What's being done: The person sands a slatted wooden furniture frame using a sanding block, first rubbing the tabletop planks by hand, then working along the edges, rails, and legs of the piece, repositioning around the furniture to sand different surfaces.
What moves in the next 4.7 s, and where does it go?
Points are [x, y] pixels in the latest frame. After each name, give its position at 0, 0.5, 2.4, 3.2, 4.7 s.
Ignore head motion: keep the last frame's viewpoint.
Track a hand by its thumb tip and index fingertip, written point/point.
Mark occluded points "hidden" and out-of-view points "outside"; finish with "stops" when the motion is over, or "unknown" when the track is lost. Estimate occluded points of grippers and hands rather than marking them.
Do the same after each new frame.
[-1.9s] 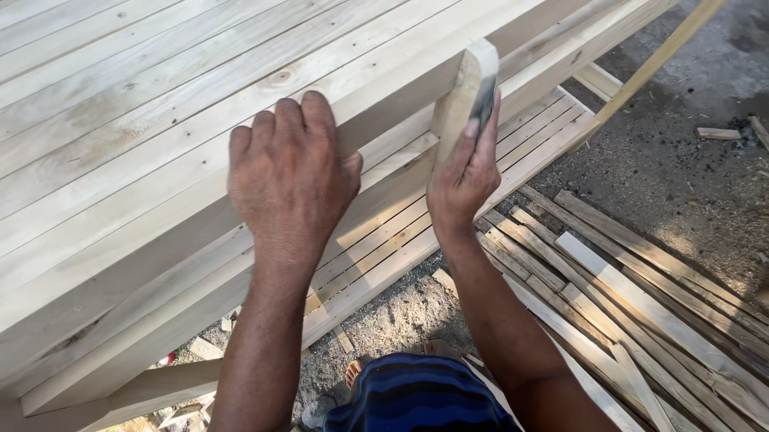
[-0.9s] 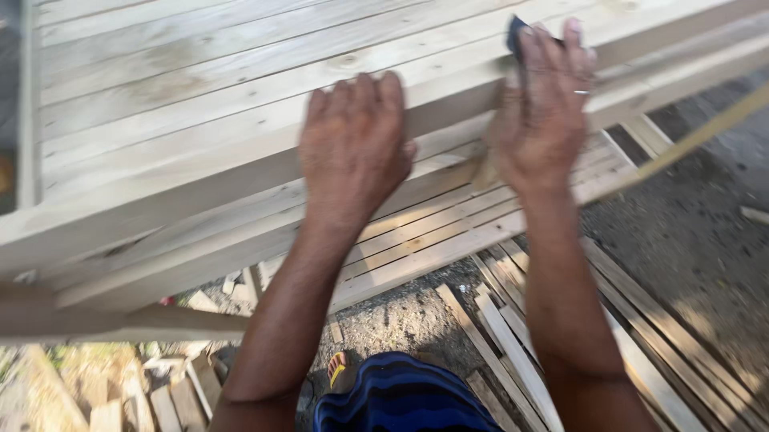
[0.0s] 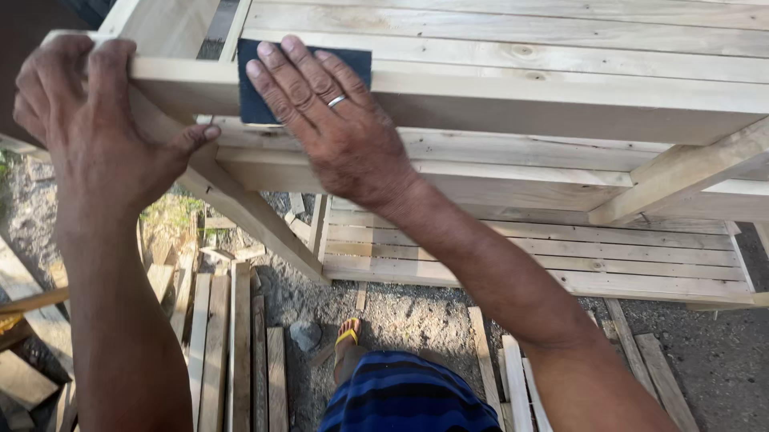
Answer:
dark sanding block: [305, 82] [596, 82] hidden [744, 14] [737, 130]
wooden guard rail with rounded brackets: [565, 106] [465, 83] [549, 13] [560, 44] hidden
left hand: [198, 135]/[127, 56] [239, 99]/[229, 35] [350, 56]/[357, 15] [386, 58]/[388, 16] unknown
right hand: [322, 107]/[275, 69] [582, 114]/[617, 66] unknown

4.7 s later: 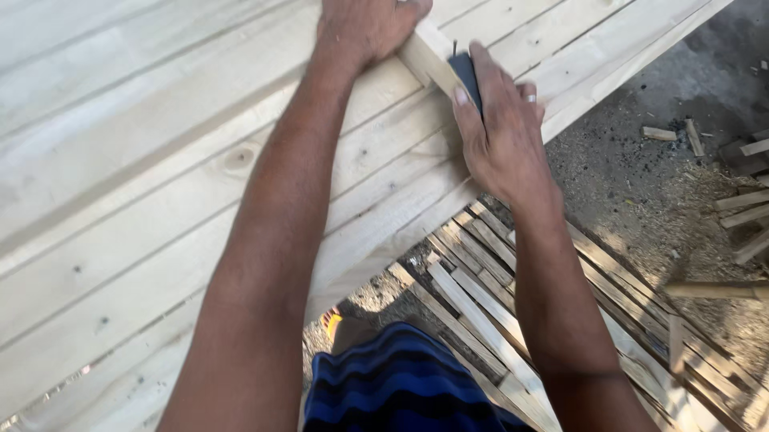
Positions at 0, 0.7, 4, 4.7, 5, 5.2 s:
dark sanding block: [466, 79] [462, 105] [464, 91] [448, 58] [444, 84] [364, 154]
wooden guard rail with rounded brackets: hidden [244, 55] [228, 50] outside stops
right hand: [462, 105]/[487, 59] [452, 122]/[476, 62] [434, 123]/[431, 76] [426, 85]/[436, 20] [404, 97]/[424, 68] [320, 186]/[325, 115]

